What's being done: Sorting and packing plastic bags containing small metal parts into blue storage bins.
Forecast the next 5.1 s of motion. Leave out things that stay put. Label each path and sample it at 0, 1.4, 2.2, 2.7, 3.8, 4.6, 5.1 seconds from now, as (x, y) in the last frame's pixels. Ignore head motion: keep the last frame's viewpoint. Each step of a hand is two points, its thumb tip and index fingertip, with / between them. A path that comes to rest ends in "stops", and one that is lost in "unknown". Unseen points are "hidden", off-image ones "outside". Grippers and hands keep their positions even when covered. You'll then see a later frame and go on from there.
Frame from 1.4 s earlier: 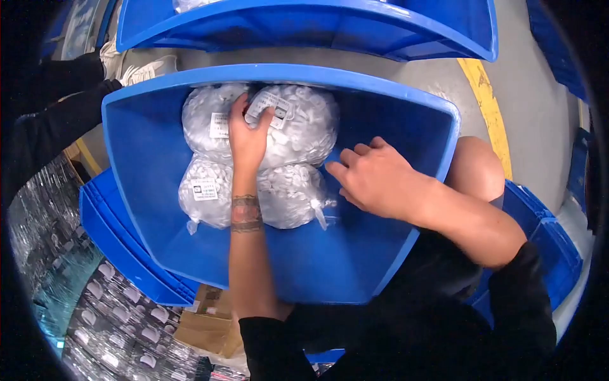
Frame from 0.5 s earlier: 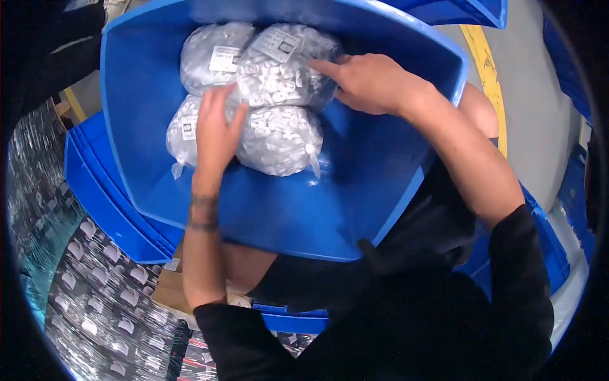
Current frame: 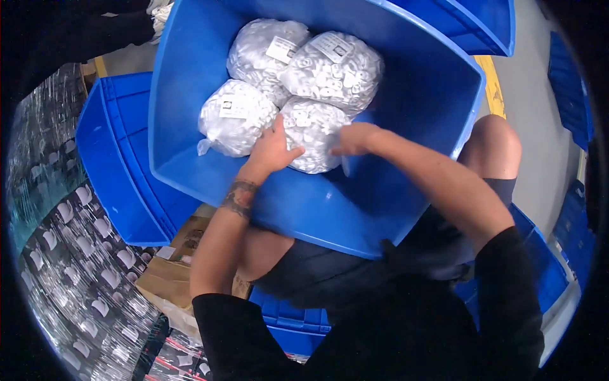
light blue storage bin: (309, 119) (309, 119) (309, 119) (309, 119) (309, 119) (309, 119) (289, 117)
knotted clear bag of metal rings: (312, 135) (346, 169) (397, 134) (428, 156) (305, 180) (322, 149) (329, 154)
left hand: (299, 150)/(276, 113) (330, 118)/(329, 126) (347, 203)/(333, 186) (432, 234)/(420, 219) (252, 210)/(238, 200) (192, 157)/(179, 150) (207, 151)/(196, 145)
right hand: (331, 155)/(347, 148) (391, 219)/(385, 215) (502, 128)/(486, 111) (527, 106)/(498, 114) (313, 197)/(309, 201) (320, 184)/(317, 177) (447, 30)/(443, 6)

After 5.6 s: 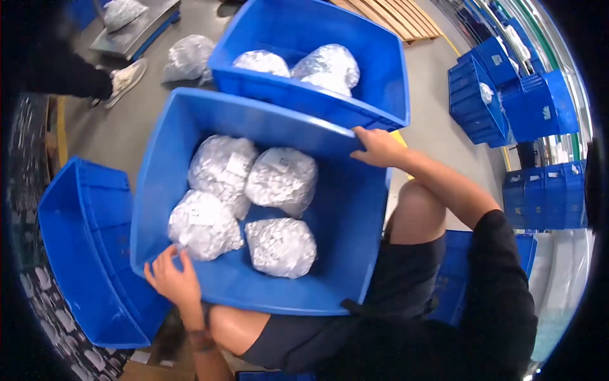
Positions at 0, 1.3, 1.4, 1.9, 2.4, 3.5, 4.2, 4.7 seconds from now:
light blue storage bin: (262, 205) (285, 183) stops
bright blue storage bin: (314, 62) (339, 70) (338, 68) (340, 63) (338, 66) (314, 74) (318, 71) (318, 72)
left hand: (180, 253)/(172, 250) (234, 76)/(210, 75) (237, 79)/(210, 75) (238, 78)/(216, 71) (234, 84)/(211, 79) (248, 80)/(225, 74) (244, 82)/(223, 76) (238, 86)/(220, 78)
right hand: (354, 155)/(356, 134) (377, 126)/(374, 111) (378, 125)/(374, 111) (377, 115)/(377, 110) (377, 118)/(376, 114) (284, 65)/(276, 53) (279, 71)/(270, 60) (261, 100)/(259, 79)

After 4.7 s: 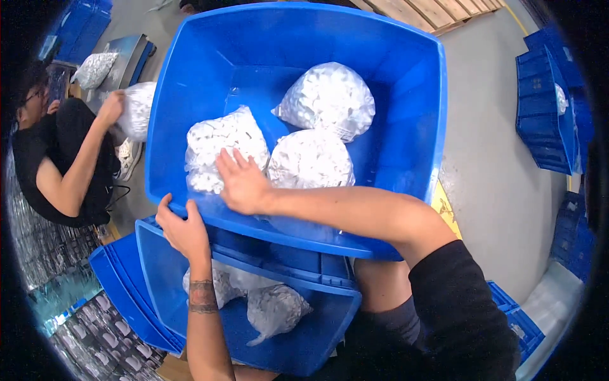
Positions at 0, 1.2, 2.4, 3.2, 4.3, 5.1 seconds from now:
light blue storage bin: (249, 293) (249, 293) (246, 282) (246, 275) (244, 288) (249, 291)
bright blue storage bin: (300, 129) (301, 137) (276, 125) (289, 116) stops
left hand: (187, 203)/(167, 196) (185, 197)/(167, 193) (179, 319)/(159, 325) (197, 320)/(174, 322) (197, 318)/(174, 319) (198, 324)/(175, 324)
right hand: (226, 192)/(222, 158) (227, 188)/(224, 158) (242, 230)/(261, 195) (287, 160)/(284, 141) (278, 257)/(279, 241) (274, 272)/(276, 250)

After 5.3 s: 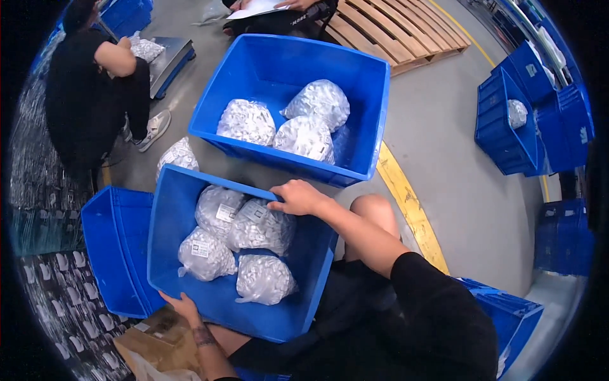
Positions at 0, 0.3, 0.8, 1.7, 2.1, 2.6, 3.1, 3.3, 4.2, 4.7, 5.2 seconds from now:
right hand: (270, 206)/(274, 195) (264, 210)/(265, 192) (257, 209)/(259, 194) (257, 209)/(257, 195) (256, 211)/(257, 196) (257, 210)/(258, 197) (256, 177)/(256, 151) (268, 158)/(280, 131) (294, 132)/(301, 127) (284, 104)/(285, 106) (309, 127)/(312, 132)

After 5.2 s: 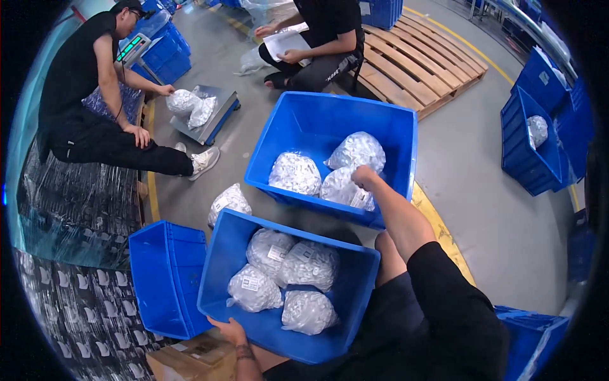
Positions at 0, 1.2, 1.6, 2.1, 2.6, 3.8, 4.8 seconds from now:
right hand: (351, 175)/(353, 180) (316, 295)/(315, 288) stops

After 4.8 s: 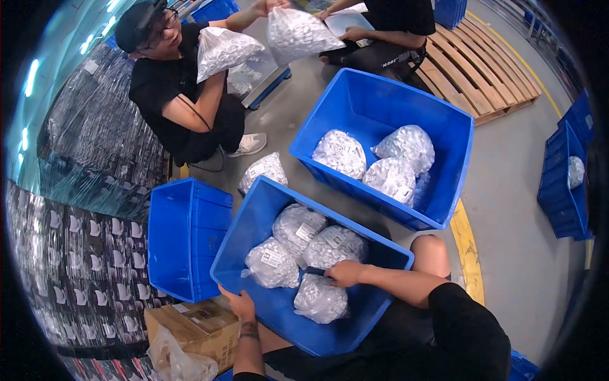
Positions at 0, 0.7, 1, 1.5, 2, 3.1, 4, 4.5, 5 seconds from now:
right hand: (331, 285)/(332, 278) (329, 283)/(328, 276) (328, 278)/(329, 272) (400, 170)/(399, 160) (351, 204)/(342, 204) (342, 272)/(338, 263) (329, 319)/(316, 307) (325, 317)/(318, 311) (323, 318)/(320, 313)

